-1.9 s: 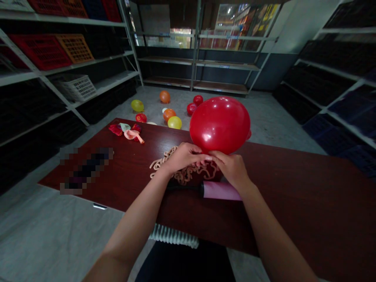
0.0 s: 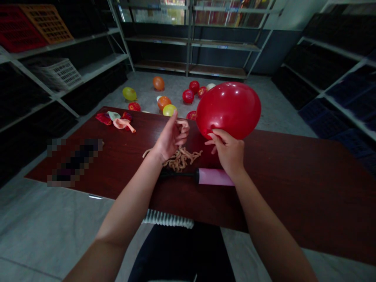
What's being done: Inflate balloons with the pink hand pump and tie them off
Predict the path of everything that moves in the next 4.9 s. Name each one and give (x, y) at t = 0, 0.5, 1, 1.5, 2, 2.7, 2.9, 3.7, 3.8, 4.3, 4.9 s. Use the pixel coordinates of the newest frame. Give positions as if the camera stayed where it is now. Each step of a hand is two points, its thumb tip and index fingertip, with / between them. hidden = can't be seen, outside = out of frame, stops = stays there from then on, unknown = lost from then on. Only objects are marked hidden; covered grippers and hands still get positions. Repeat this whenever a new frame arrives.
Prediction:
red inflated balloon: (229, 111) (221, 110) (209, 108) (201, 76) (201, 57) (215, 86) (217, 89) (234, 54) (224, 68) (197, 98) (210, 90)
short beige string: (183, 125) (210, 128) (219, 129) (228, 100) (217, 84) (208, 78) (195, 87) (221, 79) (224, 79) (223, 96) (222, 89)
left hand: (184, 111)/(187, 129) (203, 133)/(210, 128) (211, 141)/(217, 128) (219, 97)/(226, 94) (207, 80)/(214, 79) (198, 65)/(201, 73) (197, 65)/(198, 72) (202, 72)/(205, 74) (206, 74)/(207, 80) (218, 97)/(225, 94) (211, 85)/(214, 92)
right hand: (211, 134)/(208, 133) (206, 138)/(202, 135) (208, 136)/(205, 137) (215, 102)/(205, 100) (208, 86)/(203, 72) (225, 77)/(219, 97) (194, 105)/(192, 116) (234, 78)/(249, 92) (245, 75)/(260, 90) (231, 87)/(246, 98) (233, 87)/(248, 97)

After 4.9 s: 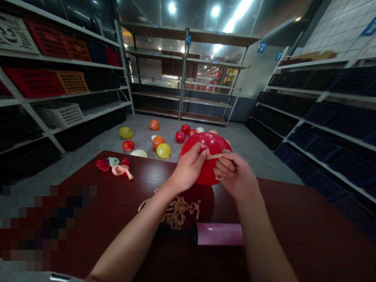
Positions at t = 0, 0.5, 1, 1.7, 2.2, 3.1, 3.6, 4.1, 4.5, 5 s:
red inflated balloon: (206, 155) (210, 145) (209, 152) (207, 137) (203, 135) (203, 137) (198, 142) (205, 140) (205, 137) (208, 142)
short beige string: (215, 156) (213, 155) (207, 153) (219, 155) (214, 150) (199, 145) (193, 146) (204, 147) (207, 151) (211, 153)
left hand: (207, 153)/(209, 156) (205, 148)/(203, 151) (202, 144)/(199, 149) (216, 160)/(215, 158) (213, 155)/(215, 150) (212, 150)/(214, 147) (212, 150)/(200, 150) (209, 147)/(208, 144) (206, 141)/(200, 156) (211, 151)/(218, 150)
right hand: (223, 156)/(234, 163) (223, 148)/(223, 166) (215, 160)/(211, 153) (215, 154)/(210, 156) (208, 159)/(201, 157) (202, 161)/(200, 161) (207, 155)/(205, 156) (203, 157)/(201, 158) (209, 153)/(205, 155) (212, 152)/(207, 155)

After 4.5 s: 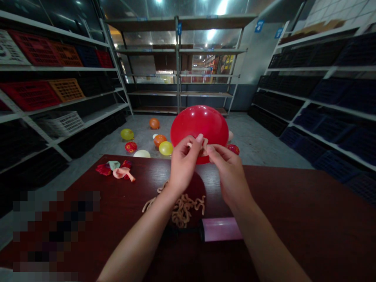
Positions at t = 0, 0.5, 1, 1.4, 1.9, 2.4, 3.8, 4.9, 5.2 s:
short beige string: (204, 145) (208, 147) (204, 146) (206, 146) (210, 147) (207, 150) (208, 147) (204, 146) (194, 148)
left hand: (202, 135)/(197, 151) (208, 145)/(216, 143) (204, 141)/(201, 143) (207, 142)/(207, 140) (206, 147)/(205, 146) (202, 145)/(204, 153) (207, 147)/(209, 146) (202, 139)/(200, 139) (182, 127)/(186, 144)
right hand: (206, 147)/(202, 150) (209, 145)/(205, 149) (202, 151)/(198, 147) (205, 149)/(201, 148) (211, 148)/(207, 149) (209, 150)/(202, 147) (212, 147)/(208, 149) (210, 150)/(210, 163) (206, 152)/(209, 166)

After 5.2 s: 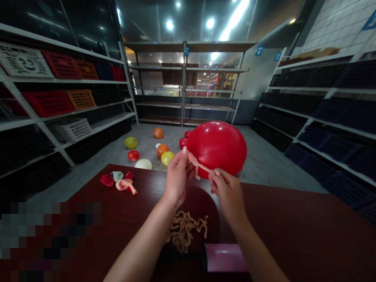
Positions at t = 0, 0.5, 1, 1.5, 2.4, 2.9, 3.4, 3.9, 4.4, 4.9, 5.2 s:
red inflated balloon: (216, 149) (202, 133) (234, 82) (176, 189) (176, 189) (176, 189) (176, 189) (176, 189) hidden hidden hidden
pink hand pump: (220, 258) (220, 258) (220, 258) (214, 259) (226, 269) outside outside outside outside outside outside
peach balloon: (125, 185) (125, 185) (125, 185) (125, 185) (136, 198) (145, 208) (147, 208) (154, 211) (156, 221) (83, 273) (23, 262)
short beige string: (200, 167) (195, 164) (204, 133) hidden hidden hidden hidden hidden hidden hidden hidden
left hand: (189, 147)/(192, 162) (179, 144)/(182, 159) (215, 147)/(213, 136) (152, 183)/(150, 178) unknown
right hand: (211, 171)/(214, 186) (211, 170)/(213, 185) (233, 197)/(227, 206) (218, 268)/(216, 238) (221, 255)/(213, 258) (220, 269)/outside (219, 265)/outside (221, 264)/outside outside/(207, 271) outside/(203, 265) outside/(205, 259)

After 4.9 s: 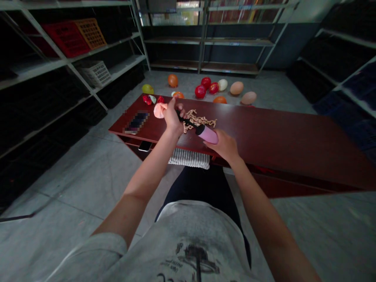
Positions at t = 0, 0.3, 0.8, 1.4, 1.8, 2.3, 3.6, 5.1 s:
pink hand pump: (205, 133) (206, 132) (215, 126) (207, 131) (205, 130) (210, 128) (205, 129) (206, 127)
peach balloon: (160, 110) (140, 96) (155, 98) (165, 118) (143, 117) (143, 120) (139, 115) (157, 110)
left hand: (174, 97)/(177, 98) (160, 95)/(159, 92) (179, 91)/(188, 110) (180, 113)/(184, 121) (149, 106)/(161, 119) (153, 106)/(160, 116) (156, 107)/(163, 118) (174, 107)/(178, 118)
right hand: (205, 143)/(211, 133) (206, 140)/(212, 132) (213, 135)/(219, 128) (211, 137)/(215, 130) (209, 138)/(213, 130) (214, 135)/(217, 127) (209, 136)/(213, 128) (207, 136)/(213, 127)

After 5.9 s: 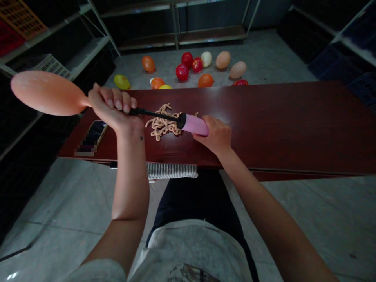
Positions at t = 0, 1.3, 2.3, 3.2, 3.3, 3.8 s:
pink hand pump: (192, 124) (194, 128) (205, 120) (207, 121) (207, 120) (209, 117)
peach balloon: (49, 93) outside (115, 82) (43, 77) (61, 70) (122, 74)
left hand: (99, 86)/(109, 105) (72, 91)/(85, 112) (151, 79)/(168, 104) (76, 60)/(98, 91) (90, 56)/(110, 87) (154, 74)/(175, 98)
right hand: (195, 132)/(201, 119) (203, 134)/(205, 121) (206, 129)/(211, 117) (207, 131)/(212, 120) (208, 130)/(213, 119) (208, 128)/(214, 118)

